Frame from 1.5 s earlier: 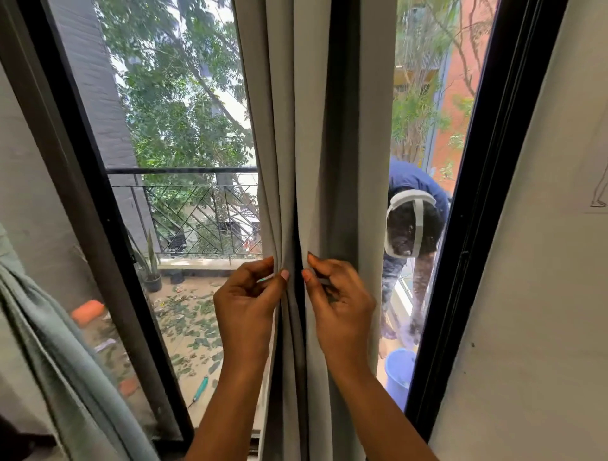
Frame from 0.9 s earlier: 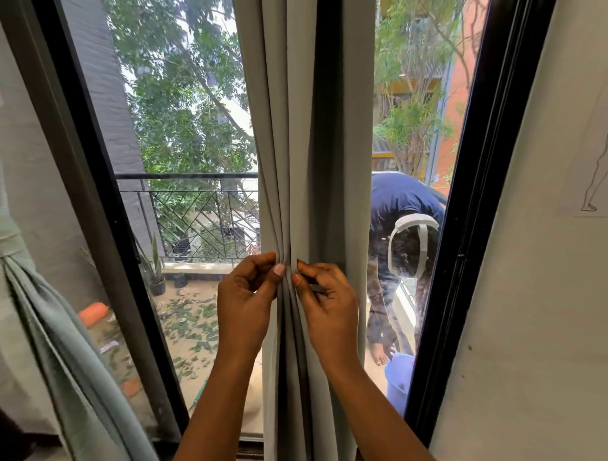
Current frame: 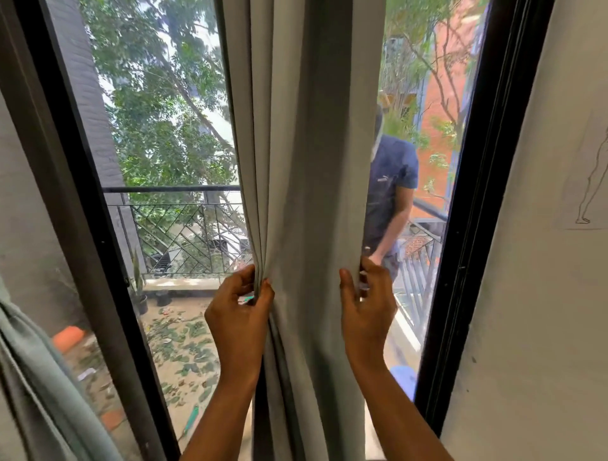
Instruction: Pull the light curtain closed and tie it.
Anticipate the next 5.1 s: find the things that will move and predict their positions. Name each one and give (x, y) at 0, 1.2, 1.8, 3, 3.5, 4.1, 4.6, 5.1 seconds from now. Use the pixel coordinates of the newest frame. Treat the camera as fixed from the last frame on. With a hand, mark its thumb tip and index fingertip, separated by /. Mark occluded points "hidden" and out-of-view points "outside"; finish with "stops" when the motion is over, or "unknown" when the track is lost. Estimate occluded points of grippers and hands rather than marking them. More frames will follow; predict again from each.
light grey curtain: (304, 233) (292, 252) (298, 249) (295, 261) (292, 267) (295, 270) (303, 264) (306, 262)
left hand: (266, 282)/(258, 265) (283, 290)/(273, 283) (278, 299)/(274, 281) (288, 325)/(285, 317) (286, 322)/(281, 316) (278, 318)/(293, 309) (290, 339)/(305, 317) (279, 275)/(262, 254)
right hand: (345, 270)/(357, 259) (285, 313)/(277, 292) (324, 265)/(333, 241) (298, 318)/(299, 296) (298, 331)/(298, 308) (296, 331)/(309, 301) (301, 324)/(316, 301) (317, 318)/(324, 303)

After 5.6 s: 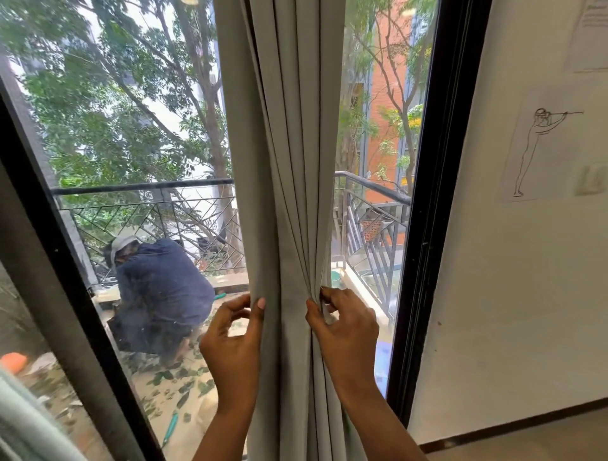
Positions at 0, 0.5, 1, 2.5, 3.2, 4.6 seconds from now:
light grey curtain: (288, 252) (291, 254) (306, 244) (352, 251) (348, 271) (307, 258)
left hand: (259, 301)/(253, 296) (286, 311)/(285, 301) (288, 313)/(306, 297) (360, 302)/(350, 308) (338, 338)/(336, 355) (287, 305)/(288, 304)
right hand: (308, 304)/(316, 292) (293, 307)/(300, 300) (306, 298)/(317, 295) (375, 300)/(370, 297) (376, 329)/(382, 330) (348, 317)/(333, 307)

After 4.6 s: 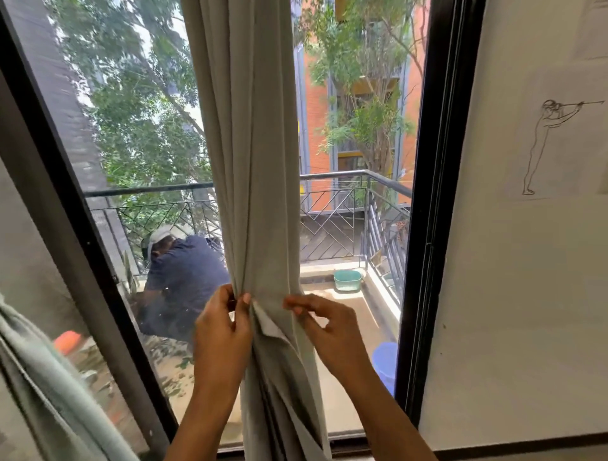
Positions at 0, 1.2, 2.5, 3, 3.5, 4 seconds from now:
light grey curtain: (264, 252) (326, 228) (320, 238) (312, 242) (309, 243) (318, 239)
left hand: (244, 293)/(247, 293) (279, 243)/(292, 244) (306, 296)/(306, 291) (306, 292)/(306, 286) (311, 291)/(308, 284) (330, 284)/(320, 275)
right hand: (295, 307)/(284, 297) (337, 280)/(339, 270) (319, 278)/(329, 265) (309, 287)/(316, 270) (327, 297)/(311, 285) (322, 290)/(329, 288)

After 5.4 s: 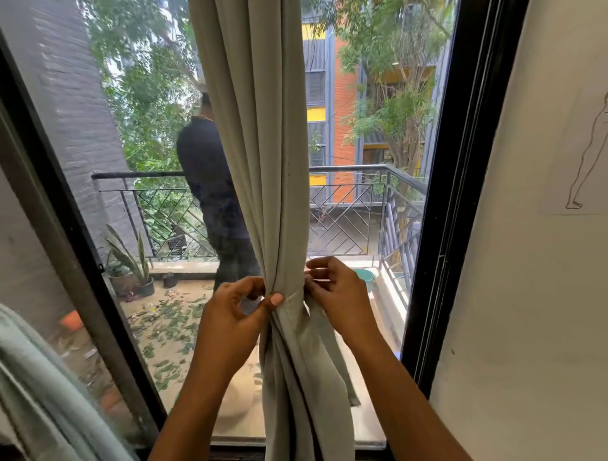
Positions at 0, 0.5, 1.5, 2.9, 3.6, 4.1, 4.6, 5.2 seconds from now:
light grey curtain: (282, 247) (275, 249) (279, 248) (274, 241) (271, 237) (249, 237) (247, 234) (249, 239)
left hand: (279, 295)/(274, 287) (274, 295)/(270, 282) (276, 280)/(271, 279) (280, 278)/(278, 271) (234, 291)/(223, 272) (241, 275)/(240, 273) (241, 257)/(238, 258) (237, 276)/(241, 263)
right hand: (302, 280)/(304, 271) (287, 308)/(280, 279) (264, 329)/(279, 322) (296, 271)/(285, 274) (273, 286)/(278, 261) (266, 281)/(266, 260) (253, 276)/(256, 270) (255, 273)/(256, 266)

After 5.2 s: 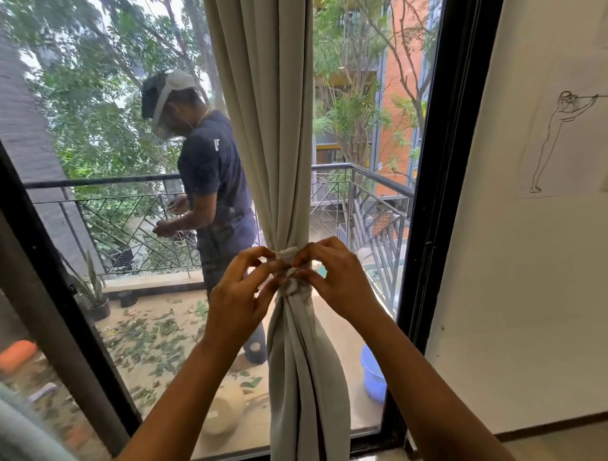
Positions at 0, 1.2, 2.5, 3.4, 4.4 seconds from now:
light grey curtain: (287, 238) (294, 235) (291, 232) (283, 234) (271, 234)
left hand: (280, 276)/(279, 263) (280, 269)/(283, 260) (285, 256)/(280, 255) (282, 260)/(284, 261) (274, 247)/(273, 247)
right hand: (297, 271)/(297, 264) (299, 263)/(302, 261) (299, 259)/(306, 253) (303, 287)/(302, 280) (282, 269)/(288, 278)

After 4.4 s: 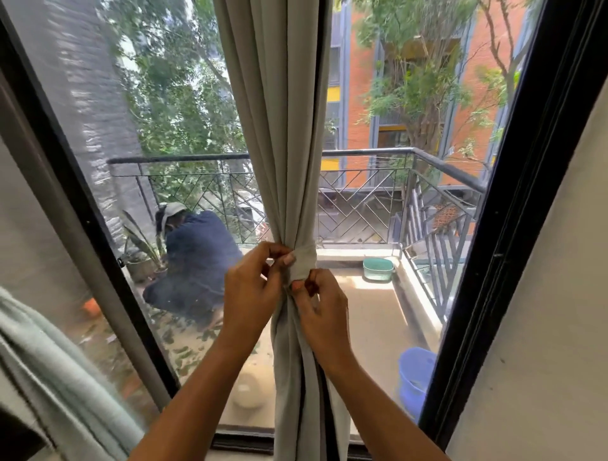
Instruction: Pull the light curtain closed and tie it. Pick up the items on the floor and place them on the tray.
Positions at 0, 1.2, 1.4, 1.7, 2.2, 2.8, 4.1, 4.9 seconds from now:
light grey curtain: (295, 233) (299, 235) (299, 238) (294, 246) (284, 268) (311, 382) stops
left hand: (287, 253)/(287, 253) (307, 243)/(304, 233) (308, 240)/(298, 241) (317, 276)/(288, 243) (291, 288)/(267, 255) outside outside outside
right hand: (296, 278)/(303, 290) (305, 278)/(325, 296) (318, 294)/(322, 311) (306, 291)/(317, 257) (302, 289)/(301, 274) outside outside outside

